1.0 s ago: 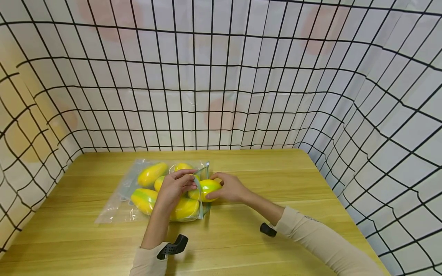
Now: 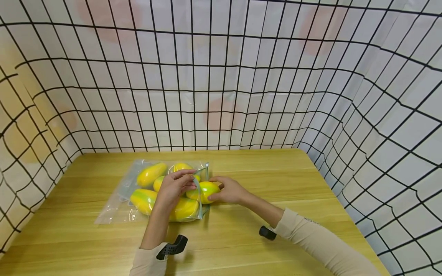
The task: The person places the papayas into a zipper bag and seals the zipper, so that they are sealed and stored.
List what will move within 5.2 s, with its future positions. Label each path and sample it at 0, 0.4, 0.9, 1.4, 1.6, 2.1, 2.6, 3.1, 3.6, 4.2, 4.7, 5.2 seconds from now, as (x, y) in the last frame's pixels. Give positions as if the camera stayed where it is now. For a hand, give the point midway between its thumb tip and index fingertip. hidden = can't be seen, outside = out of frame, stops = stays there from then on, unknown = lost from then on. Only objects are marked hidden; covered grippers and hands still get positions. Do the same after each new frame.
yellow-green papaya: (202, 192) (201, 192) (198, 190) (196, 190) (194, 190) (190, 190) (187, 190) stops
left hand: (198, 173) (198, 173) (198, 173) (198, 174) (199, 174) (198, 174) (198, 174) (199, 174) (200, 174) (203, 174) (205, 172) (209, 153)
right hand: (211, 190) (214, 189) (213, 188) (211, 188) (209, 188) (208, 187) (205, 187) (205, 187) (204, 187) (215, 175) (220, 172) (220, 167)

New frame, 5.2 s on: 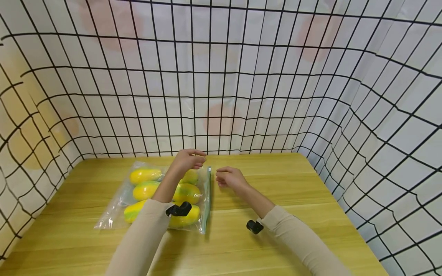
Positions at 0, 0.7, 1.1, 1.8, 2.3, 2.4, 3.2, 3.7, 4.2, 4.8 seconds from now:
right hand: (220, 172) (215, 168) (214, 168) (213, 168) (212, 167) (211, 166) (210, 171) (210, 174) (210, 180) (209, 194)

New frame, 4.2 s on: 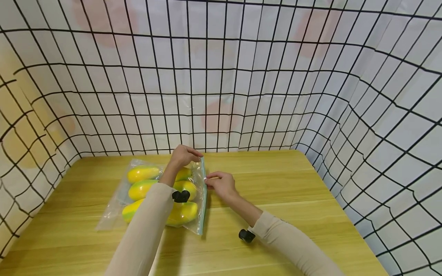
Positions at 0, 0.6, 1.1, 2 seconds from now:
left hand: (204, 158) (199, 153) stops
right hand: (208, 178) (207, 191) (211, 203) (214, 221)

